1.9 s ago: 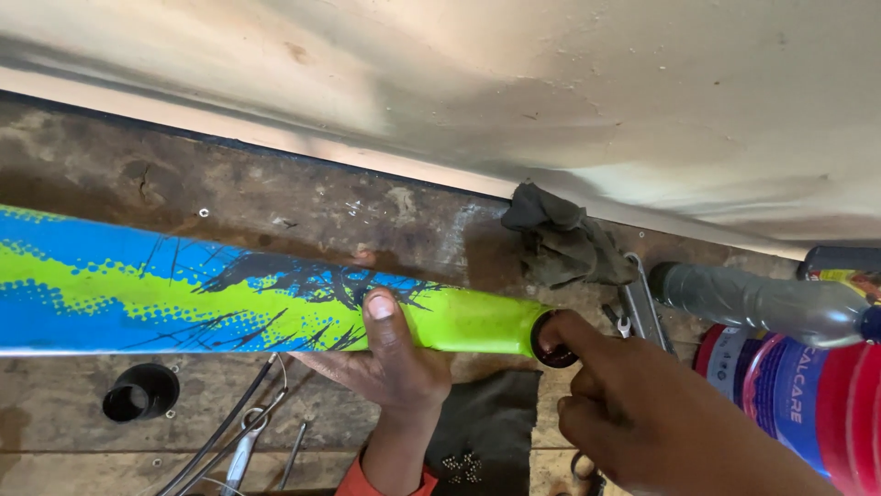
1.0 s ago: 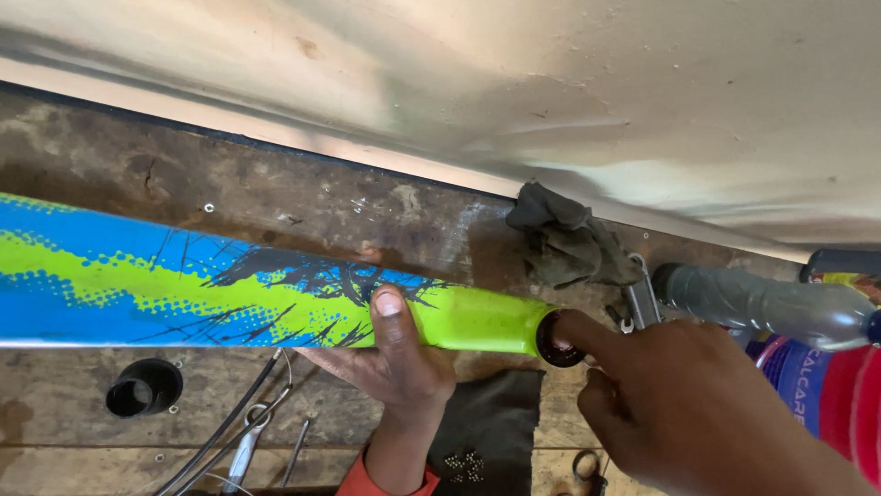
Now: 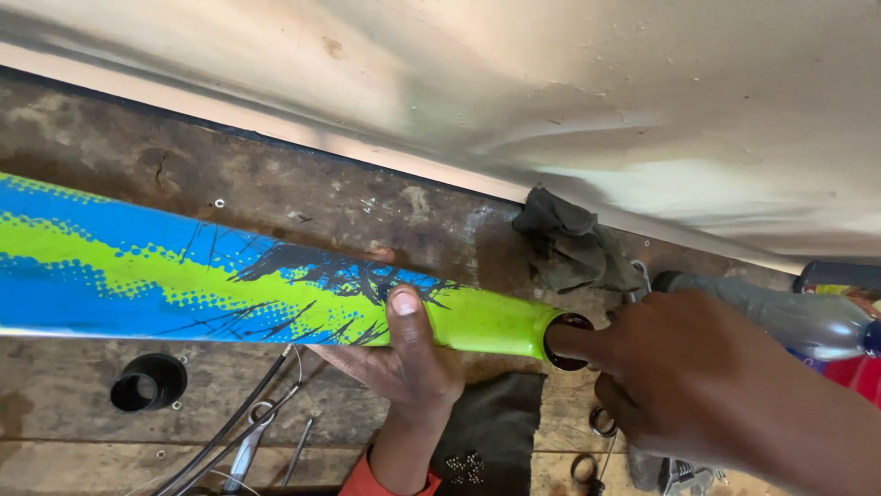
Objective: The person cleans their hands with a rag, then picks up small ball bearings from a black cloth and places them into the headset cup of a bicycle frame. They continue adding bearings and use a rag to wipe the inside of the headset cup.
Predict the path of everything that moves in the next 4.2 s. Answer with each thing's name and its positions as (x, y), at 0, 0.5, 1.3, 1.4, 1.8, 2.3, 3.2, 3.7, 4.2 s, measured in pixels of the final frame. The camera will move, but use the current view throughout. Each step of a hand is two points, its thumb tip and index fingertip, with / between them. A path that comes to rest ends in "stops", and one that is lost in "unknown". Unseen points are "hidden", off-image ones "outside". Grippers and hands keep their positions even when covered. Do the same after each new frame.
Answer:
left hand: (407, 298)/(307, 281) (402, 297)/(293, 280) (397, 299)/(283, 290) (396, 299)/(282, 287) (391, 299)/(283, 288) (391, 293)/(280, 297) (392, 280)/(270, 290) (398, 278)/(281, 305) (487, 440)/(359, 388)
right hand: (614, 379)/(566, 349) (613, 369)/(557, 338) (601, 360)/(553, 327) (606, 356)/(558, 326) (610, 368)/(558, 331) (628, 377)/(565, 347) (655, 425)/(602, 379) (609, 457)/(572, 374) outside/(658, 492)

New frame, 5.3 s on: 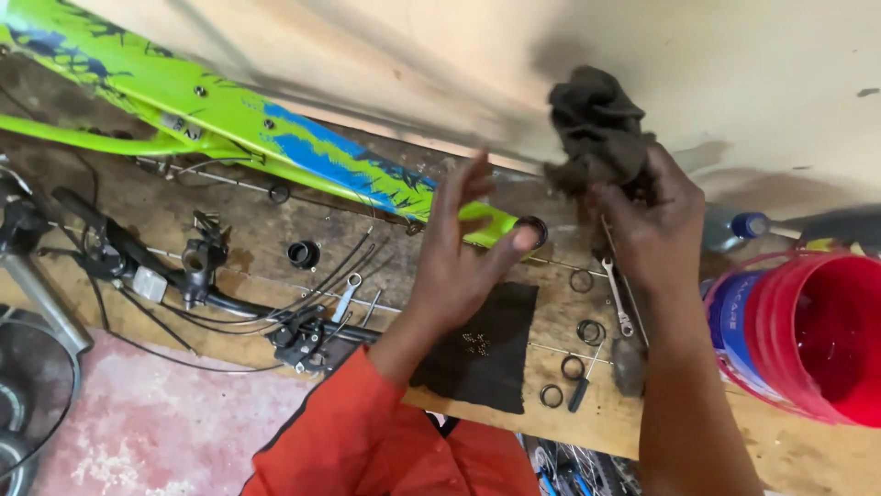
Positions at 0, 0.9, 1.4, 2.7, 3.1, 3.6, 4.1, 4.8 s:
dark olive rag: (600, 135) (378, 286) (393, 288) (397, 295) stops
bunch of small steel ball bearings: (475, 343) (475, 343) (475, 343) (475, 343) (475, 343) (507, 336) (493, 310) (480, 306)
left hand: (531, 234)/(485, 162) (372, 286)/(387, 288) (434, 313)/(378, 288) (448, 363)/(436, 324) (448, 363)/(437, 324) (461, 324)/(478, 318) (484, 260)/(532, 256) (465, 258)/(504, 253)
right hand: (595, 186)/(599, 172) (354, 383)/(372, 290) (495, 351)/(495, 340) (485, 353)/(488, 342) (492, 347)/(493, 338) (504, 343)/(503, 333) (497, 298)/(491, 293) (531, 273)/(536, 270)

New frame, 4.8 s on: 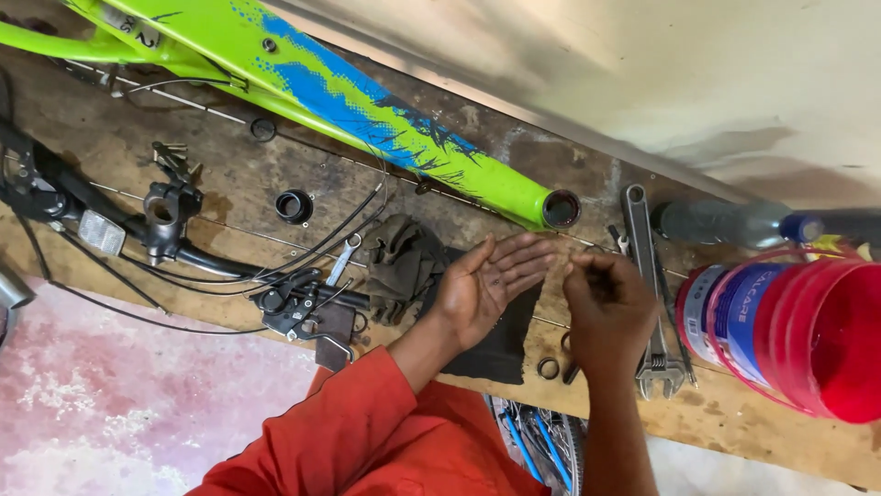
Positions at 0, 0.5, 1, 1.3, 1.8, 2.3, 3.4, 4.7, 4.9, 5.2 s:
bunch of small steel ball bearings: (497, 285) (486, 278) (515, 276) (519, 279) (525, 286) (505, 304) (473, 273) (477, 256) (481, 253) (485, 251)
left hand: (491, 235)/(535, 233) (482, 230)/(524, 228) (503, 223)/(561, 218) (505, 222)/(567, 214) (501, 223)/(578, 209) (495, 244)/(564, 236) (469, 231)/(513, 221) (471, 215)/(511, 205) (476, 211)/(517, 208) (479, 210)/(518, 208)
right hand: (572, 265)/(577, 261) (567, 237)/(571, 227) (527, 282)/(525, 274) (531, 289)/(536, 285) (543, 296)/(548, 293) (519, 313)/(519, 312) (567, 218)/(565, 213) (588, 232)/(583, 223) (589, 229)/(588, 209) (581, 229)/(566, 207)

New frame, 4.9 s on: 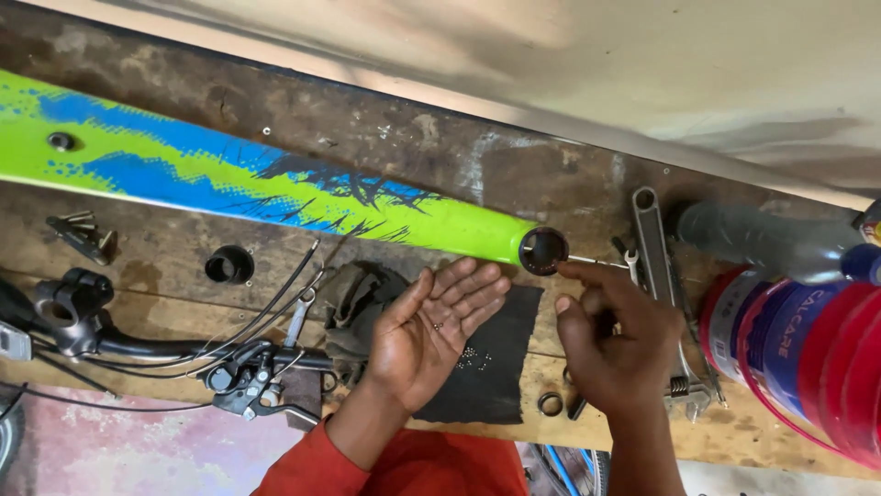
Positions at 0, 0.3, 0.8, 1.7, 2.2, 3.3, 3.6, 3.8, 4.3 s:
bunch of small steel ball bearings: (436, 325) (441, 322) (444, 318) (443, 317) (442, 315) (436, 315) (429, 318) (441, 339) (520, 469)
left hand: (426, 272)/(476, 265) (429, 269)/(477, 265) (431, 268)/(481, 264) (430, 266)/(478, 265) (428, 266)/(476, 264) (426, 265)/(475, 260) (419, 265)/(468, 259) (430, 281)/(481, 268) (449, 406)/(561, 362)
right hand: (566, 295)/(563, 269) (557, 293)/(534, 267) (556, 295)/(536, 267) (555, 294)/(551, 265) (546, 303)/(553, 248) (540, 326)/(562, 273) (530, 358)/(547, 313) (553, 401)/(566, 349) outside/(552, 471)

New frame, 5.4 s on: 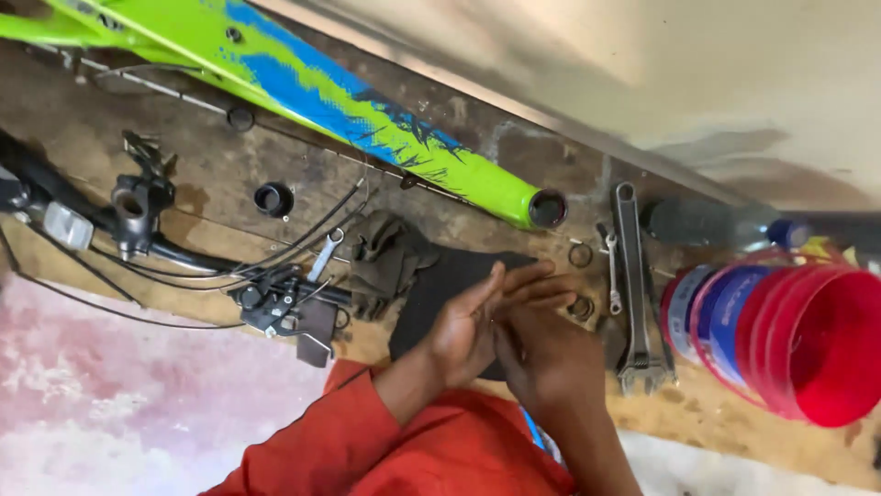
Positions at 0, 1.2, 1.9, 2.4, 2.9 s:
bunch of small steel ball bearings: (491, 320) (560, 226) hidden hidden hidden
left hand: (498, 273)/(550, 278) (475, 246)/(517, 235) (461, 248)/(502, 238) (455, 244)/(497, 242) (458, 241)/(502, 240)
right hand: (498, 341)/(500, 338) (563, 234)/(570, 228) (587, 232)/(579, 229) (609, 251)/(571, 226) (582, 249)/(552, 224)

